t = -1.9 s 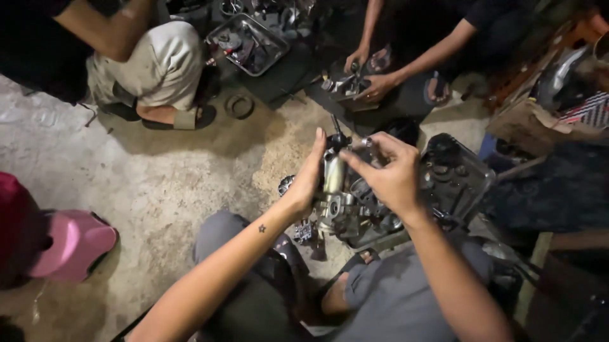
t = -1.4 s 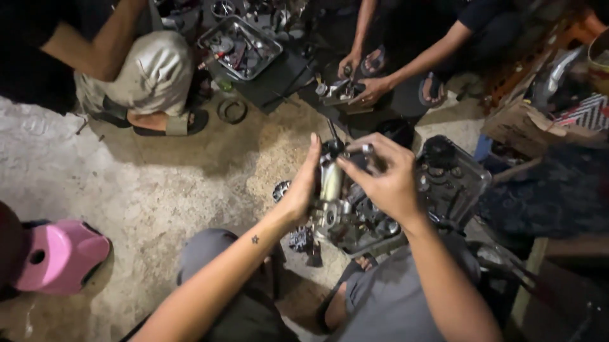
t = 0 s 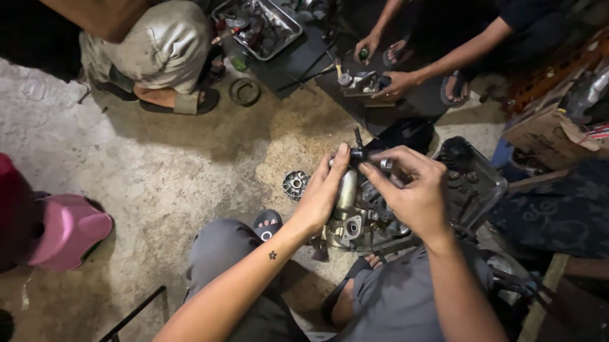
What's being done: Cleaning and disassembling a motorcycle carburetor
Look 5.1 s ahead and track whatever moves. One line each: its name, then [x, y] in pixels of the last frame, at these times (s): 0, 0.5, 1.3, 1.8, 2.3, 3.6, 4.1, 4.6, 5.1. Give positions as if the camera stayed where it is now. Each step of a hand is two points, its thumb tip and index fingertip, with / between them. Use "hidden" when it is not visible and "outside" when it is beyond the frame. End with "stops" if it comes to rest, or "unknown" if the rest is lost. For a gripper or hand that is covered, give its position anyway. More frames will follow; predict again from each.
silver carburetor body with intake pipe: [346, 201] [343, 199] [350, 199] [349, 197] [347, 198] [330, 171] [331, 176] [332, 174] [339, 173]
small silver socket wrench: [389, 171] [392, 160] [400, 154] [383, 158] [360, 177] [335, 229] [331, 233] [337, 245] [330, 252]
left hand: [342, 153]/[355, 160] [348, 144]/[356, 159] [359, 148]/[359, 162] [350, 145]/[352, 148] [342, 154]/[336, 149] [347, 149]/[335, 149] [343, 149]/[331, 146] [328, 140]/[333, 140] [331, 136]/[342, 142]
right hand: [366, 166]/[373, 159] [362, 165]/[368, 154] [372, 163]/[375, 156] [369, 162]/[377, 155] [371, 163]/[372, 149] [325, 231]/[334, 228] [323, 237]/[328, 235] [334, 249]/[335, 255] [326, 260]/[332, 260]

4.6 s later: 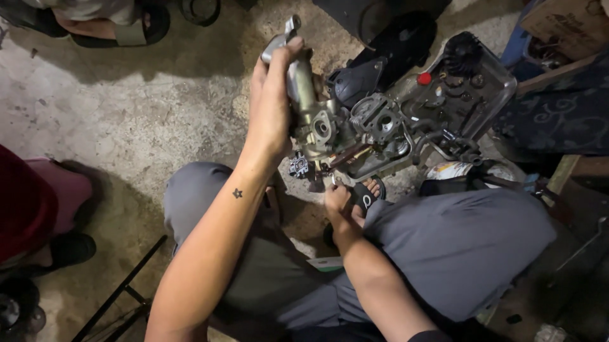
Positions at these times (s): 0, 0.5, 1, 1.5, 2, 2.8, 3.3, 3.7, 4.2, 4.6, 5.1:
silver carburetor body with intake pipe: [306, 97] [314, 94] [321, 91] [320, 98] [331, 109] [321, 115] [323, 90] [330, 90] [343, 130] [347, 132] [346, 135]
small silver socket wrench: [333, 179] [327, 186] [328, 184] [328, 187] [328, 190] [328, 190] [328, 190] [328, 190] hidden hidden hidden
small piece of brown sandpaper: hidden hidden hidden hidden hidden [403, 55] [389, 72] [403, 73] [393, 63] [388, 61] [382, 67]
left hand: [292, 48]/[304, 51] [291, 39]/[314, 51] [291, 38]/[326, 45] [280, 35]/[336, 60] [296, 31]/[355, 56] [291, 52]/[342, 51] [352, 112]/[326, 42] [356, 109]/[334, 40] [346, 74]/[376, 75] [348, 78]/[373, 81] [345, 82]/[367, 97]
right hand: [333, 181]/[335, 187] [327, 193]/[333, 192] [316, 190]/[320, 187] [322, 183]/[322, 179] [328, 180]/[327, 173] [403, 44]/[404, 25] [396, 66]/[398, 50] [396, 81]/[406, 67] [394, 65]/[399, 56] [390, 61]/[395, 59] [377, 73]/[380, 71]

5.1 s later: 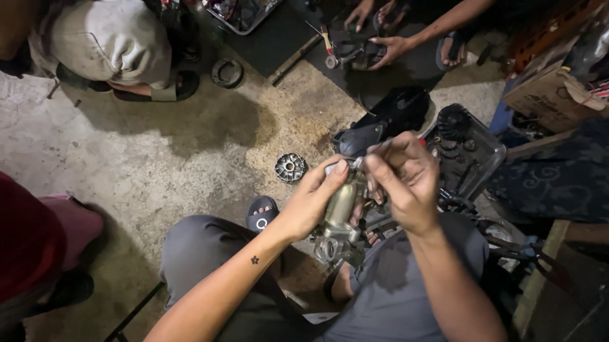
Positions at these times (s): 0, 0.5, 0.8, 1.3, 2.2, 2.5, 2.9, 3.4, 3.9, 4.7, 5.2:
small piece of brown sandpaper: [375, 152] [375, 147] [395, 147] [369, 148] [420, 134] [401, 149] [382, 161] [389, 145] [372, 155] [386, 151] [384, 163]
left hand: [342, 166]/[361, 176] [350, 157]/[368, 158] [345, 156]/[365, 152] [346, 159]/[368, 166] [343, 165]/[363, 162] [339, 161]/[362, 159] [337, 159]/[359, 158] [344, 162]/[361, 171] [346, 162]/[365, 169] [344, 161]/[365, 153] [330, 154]/[355, 152]
right hand: [370, 157]/[373, 155] [371, 153]/[372, 148] [405, 135]/[404, 129] [371, 151]/[368, 140] [427, 125]/[418, 112] [420, 147]/[403, 131] [395, 149]/[379, 138] [398, 142]/[382, 123] [380, 152]/[368, 134] [397, 151]/[388, 133] [385, 166]/[383, 145]

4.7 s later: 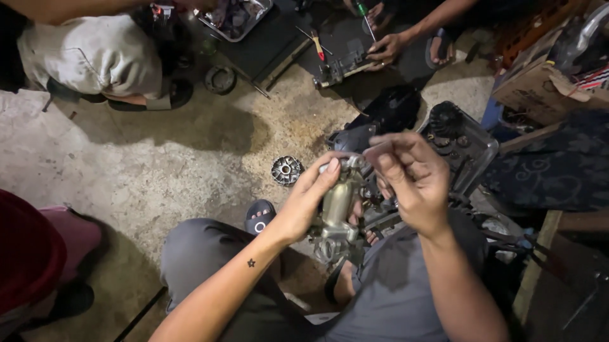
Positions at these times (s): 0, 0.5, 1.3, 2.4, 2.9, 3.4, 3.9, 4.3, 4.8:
small piece of brown sandpaper: [377, 153] [375, 164] [356, 167] [364, 159] [364, 157] [355, 164] [379, 157] [366, 159] [362, 158]
left hand: [337, 164]/[358, 156] [322, 158]/[348, 155] [336, 171]/[358, 175] [336, 170]/[356, 173] [335, 170]/[351, 175] [332, 167]/[351, 173] [326, 163]/[345, 174] [328, 165]/[347, 174] [334, 168]/[354, 170]
right hand: [388, 153]/[378, 136] [376, 168]/[373, 147] [368, 165]/[366, 159] [367, 162]/[364, 156] [365, 159]/[363, 152] [363, 161]/[359, 153] [387, 150]/[385, 144] [371, 158]/[371, 150] [367, 161]/[366, 153]

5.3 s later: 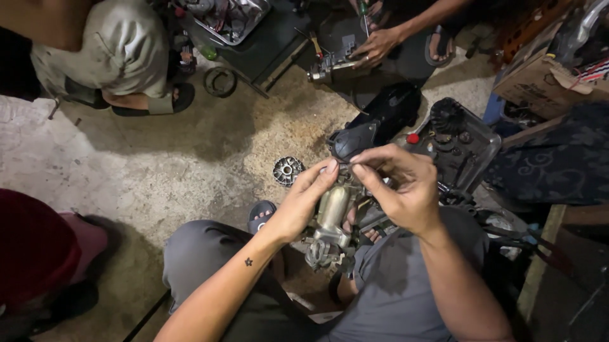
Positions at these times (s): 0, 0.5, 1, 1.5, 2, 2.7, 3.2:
small piece of brown sandpaper: [350, 166] [353, 163] [359, 157] [357, 156] [350, 165] [365, 157] [359, 157]

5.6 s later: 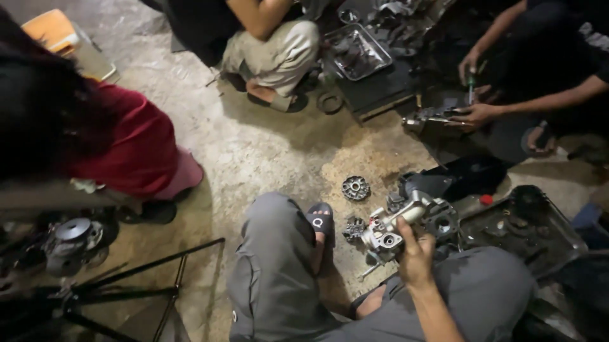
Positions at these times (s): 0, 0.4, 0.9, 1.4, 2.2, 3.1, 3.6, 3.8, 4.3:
silver carburetor body with intake pipe: [396, 225] [389, 214] [404, 223] [447, 212] [394, 134] [376, 135] [356, 134] stops
small piece of brown sandpaper: hidden hidden hidden hidden [439, 169] [405, 166] [439, 188] [404, 206] [396, 216]
right hand: [401, 224]/[394, 221] [397, 213]/[392, 208] [409, 228]/[406, 223] [464, 216]/[460, 216] [471, 157]/[431, 172] [400, 175]/[389, 166] [437, 194]/[433, 178] [413, 221]/[405, 191] [394, 223]/[393, 213]

